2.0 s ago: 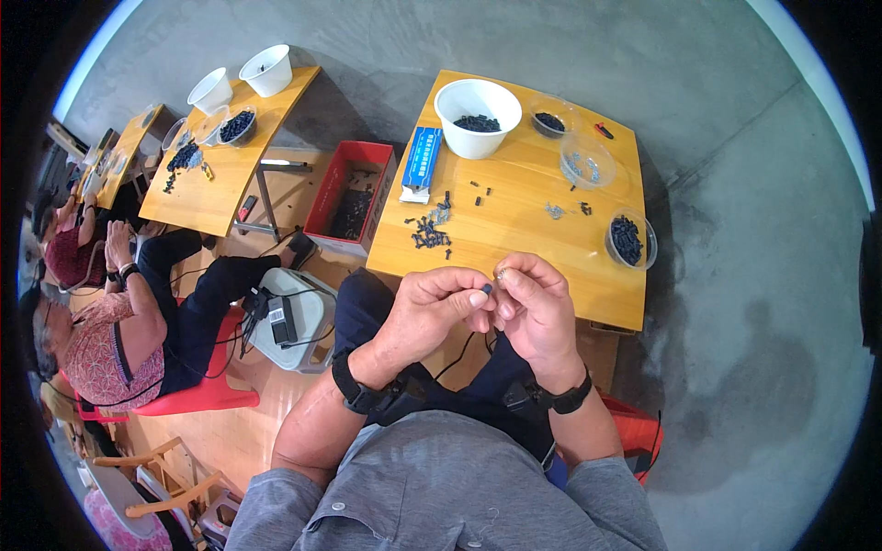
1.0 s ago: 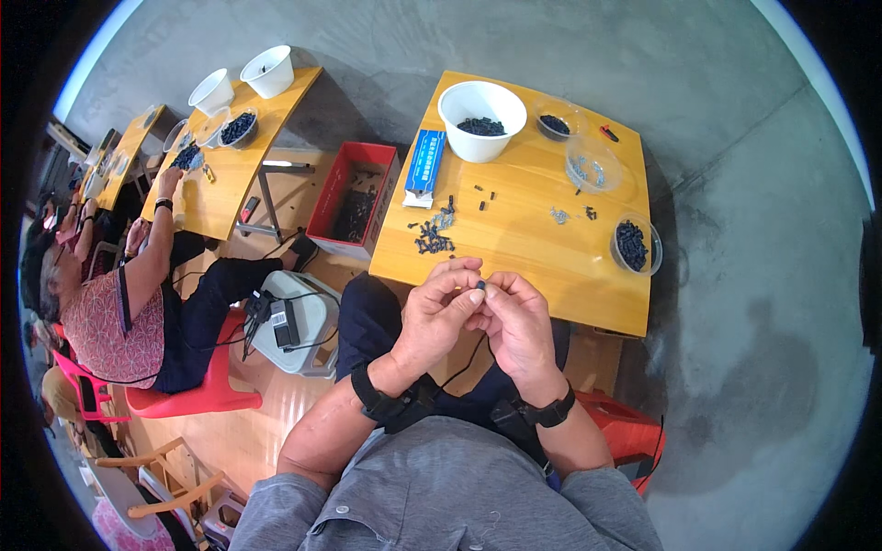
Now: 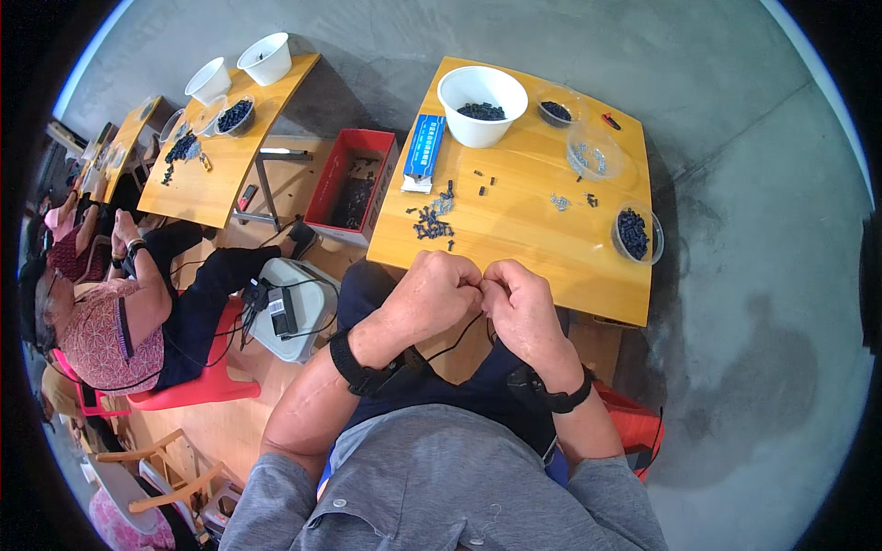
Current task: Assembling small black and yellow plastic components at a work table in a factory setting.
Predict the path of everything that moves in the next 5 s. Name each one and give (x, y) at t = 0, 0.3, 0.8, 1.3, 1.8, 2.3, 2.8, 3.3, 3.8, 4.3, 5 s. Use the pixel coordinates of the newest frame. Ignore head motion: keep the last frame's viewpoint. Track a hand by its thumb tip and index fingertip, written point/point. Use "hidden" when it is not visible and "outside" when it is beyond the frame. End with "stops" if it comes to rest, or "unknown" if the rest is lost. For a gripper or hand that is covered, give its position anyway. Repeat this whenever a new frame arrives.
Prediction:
small black plastic housing: (476, 282) (475, 284) (484, 290) (482, 289) (481, 286) (484, 290) (484, 295) (485, 299) (456, 285) (462, 273) (478, 270)
small black plastic pin: (492, 180) (492, 180) (492, 180) (492, 180) (492, 180) (492, 180) (492, 180) (492, 180) (492, 180) (497, 197) (509, 236)
left hand: (477, 292)/(475, 285) (468, 289)/(474, 284) (478, 296)/(485, 293) (481, 297)/(486, 295) (481, 292)/(488, 294) (481, 294)/(488, 298) (481, 299)/(486, 303) (481, 304)/(484, 307) (456, 290)/(459, 291) (461, 278)/(464, 280) (473, 279)/(480, 275)
right hand: (492, 281)/(489, 284) (494, 274)/(490, 277) (503, 283)/(498, 280) (492, 286)/(486, 286) (489, 288)/(485, 286) (497, 292)/(496, 290) (496, 300)/(492, 294) (514, 244)/(511, 243) (499, 188)/(501, 186) (504, 185)/(508, 188) (513, 241)/(508, 238)

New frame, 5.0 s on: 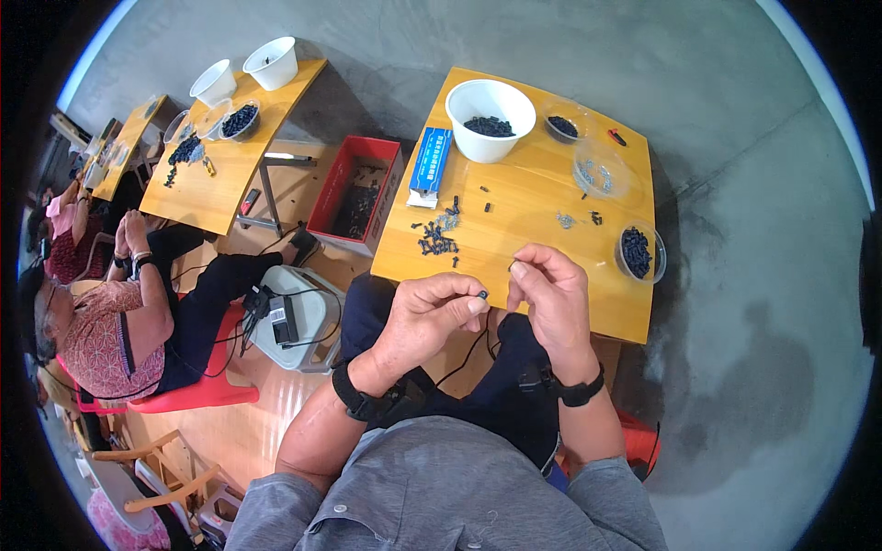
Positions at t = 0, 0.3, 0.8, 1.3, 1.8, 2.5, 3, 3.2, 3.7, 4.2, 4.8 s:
small black plastic housing: (484, 293) (487, 304) (487, 308) (485, 304) (493, 303) (499, 308) (496, 317) (497, 318) (499, 321) (502, 323) (505, 330)
small black plastic pin: (515, 260) (499, 297) (493, 306) hidden hidden hidden hidden hidden hidden hidden hidden
left hand: (479, 302)/(485, 298) (482, 312)/(488, 312) (484, 315)/(489, 317) (483, 312)/(489, 314) (492, 310)/(499, 314) (497, 320)/(503, 320) (490, 327)/(497, 318) (492, 333)/(500, 324) (496, 337)/(508, 331) (496, 338)/(506, 329) (502, 339)/(511, 334)
right hand: (519, 264)/(514, 261) (509, 296)/(502, 287) (503, 304)/(499, 296) (499, 304)/(494, 299) (502, 306)/(501, 298) (533, 290)/(508, 315) (511, 312)/(504, 316) (504, 318)/(497, 318) (510, 323)/(503, 326) (521, 309)/(504, 323) (523, 300)/(502, 358)

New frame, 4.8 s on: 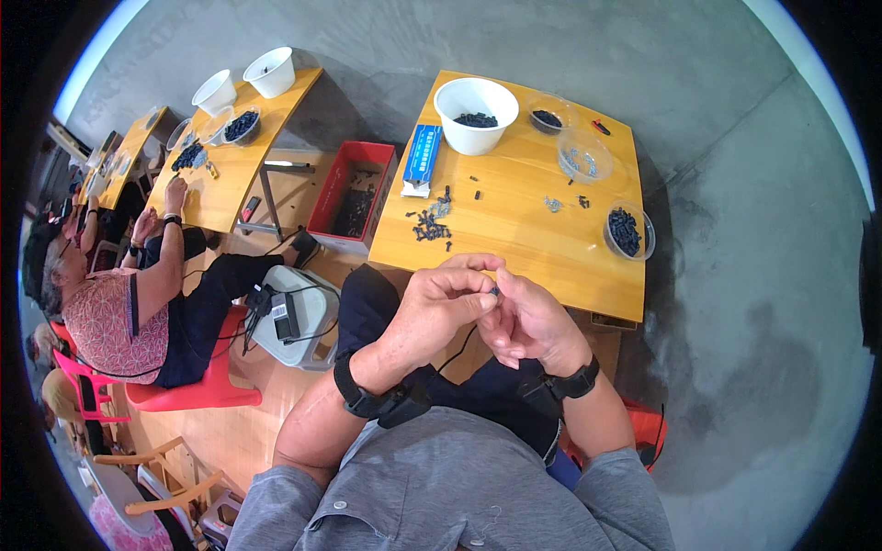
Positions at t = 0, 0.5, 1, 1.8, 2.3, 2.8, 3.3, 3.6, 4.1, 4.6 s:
small black plastic housing: (477, 196) (477, 196) (477, 196) (479, 191) (465, 201) (451, 221) (445, 243) (448, 252) (462, 269) (458, 276)
left hand: (492, 300)/(500, 294) (484, 305)/(497, 297) (471, 281)/(475, 268) (450, 282)/(452, 280) (446, 240)/(447, 237) (455, 241)/(459, 234) (446, 262)/(452, 260) (446, 271)/(451, 269) (458, 285)/(462, 287) (455, 292)/(458, 295)
right hand: (510, 260)/(494, 319) (484, 277)/(482, 312) (626, 221)/(622, 239) (480, 203)/(486, 197) (468, 221)/(470, 211) (463, 242)/(462, 235) (484, 185)/(484, 182) (474, 187)/(478, 188) (551, 230)/(551, 227) (554, 221)/(553, 214)

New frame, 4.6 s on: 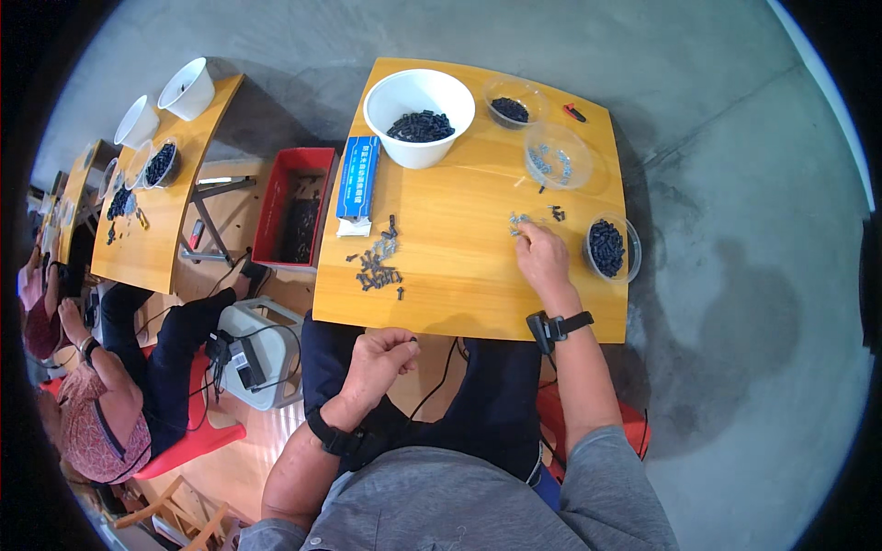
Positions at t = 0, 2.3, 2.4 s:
right hand: (523, 238)/(521, 228) (504, 230)/(509, 231) (503, 229)/(509, 231)

